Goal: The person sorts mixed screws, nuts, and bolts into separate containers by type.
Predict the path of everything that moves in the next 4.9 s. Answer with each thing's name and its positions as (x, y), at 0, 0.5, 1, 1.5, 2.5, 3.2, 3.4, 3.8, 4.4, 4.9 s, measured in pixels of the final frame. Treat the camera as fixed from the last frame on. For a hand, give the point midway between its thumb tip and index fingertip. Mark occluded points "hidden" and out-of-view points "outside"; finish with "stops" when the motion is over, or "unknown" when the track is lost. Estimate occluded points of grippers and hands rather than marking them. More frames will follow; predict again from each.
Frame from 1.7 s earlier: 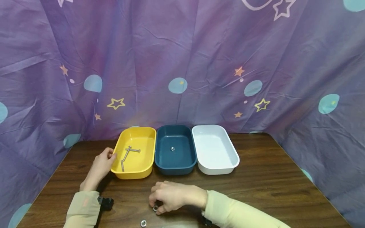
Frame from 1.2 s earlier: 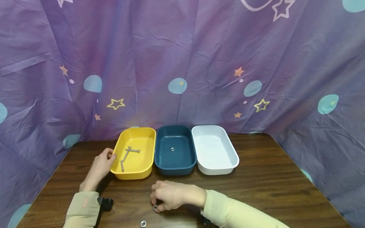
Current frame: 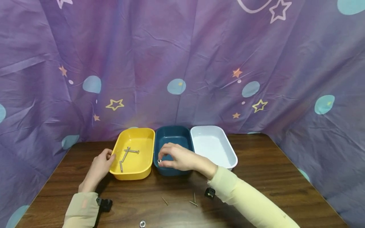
silver hex nut: (160, 161) (168, 147) (169, 145) (169, 146) (172, 153) stops
right hand: (165, 162) (174, 147) (175, 145) (174, 146) (174, 145) (167, 150) (159, 157) (151, 169) (142, 199) (144, 221)

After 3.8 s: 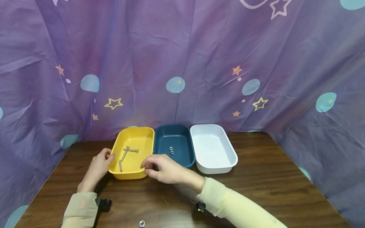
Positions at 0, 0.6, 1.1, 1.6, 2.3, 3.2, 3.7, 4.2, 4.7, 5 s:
silver hex nut: (141, 224) (141, 224) (141, 223) (141, 223) (143, 223) (146, 218) (143, 208) (148, 188) (156, 154) (164, 145)
right hand: (150, 168) (141, 199) (143, 221) (146, 224) (151, 223) (154, 218) (151, 209) (154, 188) (161, 155) (168, 146)

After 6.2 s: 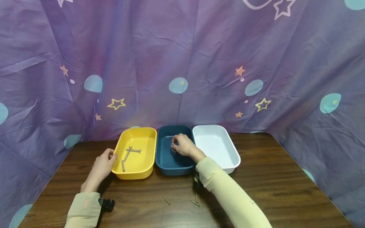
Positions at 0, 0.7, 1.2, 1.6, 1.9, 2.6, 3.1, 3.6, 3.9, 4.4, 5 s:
silver hex nut: outside outside outside outside outside outside outside outside outside outside (159, 201)
right hand: (178, 145) (176, 142) (176, 144) (174, 148) (169, 157) (161, 193) (164, 218) (164, 225) outside (169, 227) (166, 201)

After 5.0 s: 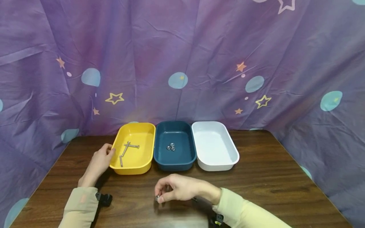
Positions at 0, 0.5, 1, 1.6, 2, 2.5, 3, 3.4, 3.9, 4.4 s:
silver hex nut: (157, 197) (170, 160) (171, 148) (169, 142) (167, 143) (167, 145) stops
right hand: (165, 197) (173, 159) (175, 148) (174, 143) (173, 137) (171, 137) (180, 135) (195, 131) (227, 129) (234, 134)

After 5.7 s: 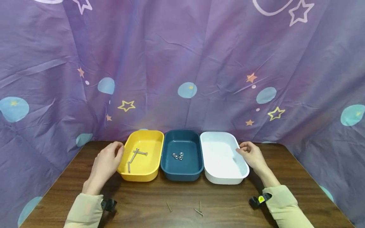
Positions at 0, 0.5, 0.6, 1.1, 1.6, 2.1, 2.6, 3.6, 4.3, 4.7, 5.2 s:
thin brass screw: (169, 206) (169, 206) (169, 206) (169, 206) (170, 208) (170, 208) (174, 203) (217, 168) (225, 152) (222, 150) (218, 155)
left hand: (131, 146) (171, 180) (173, 188) (176, 202) (174, 206) (173, 205) (177, 200) (218, 165) (226, 150) (225, 149) (228, 144)

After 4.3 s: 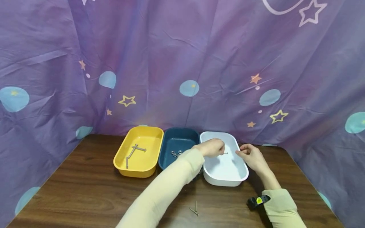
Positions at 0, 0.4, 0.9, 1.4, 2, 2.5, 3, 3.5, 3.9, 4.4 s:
left hand: (225, 151) (225, 150) (228, 144) (228, 150) (224, 178) (213, 191) (203, 200) (202, 204) (201, 204) (202, 201)

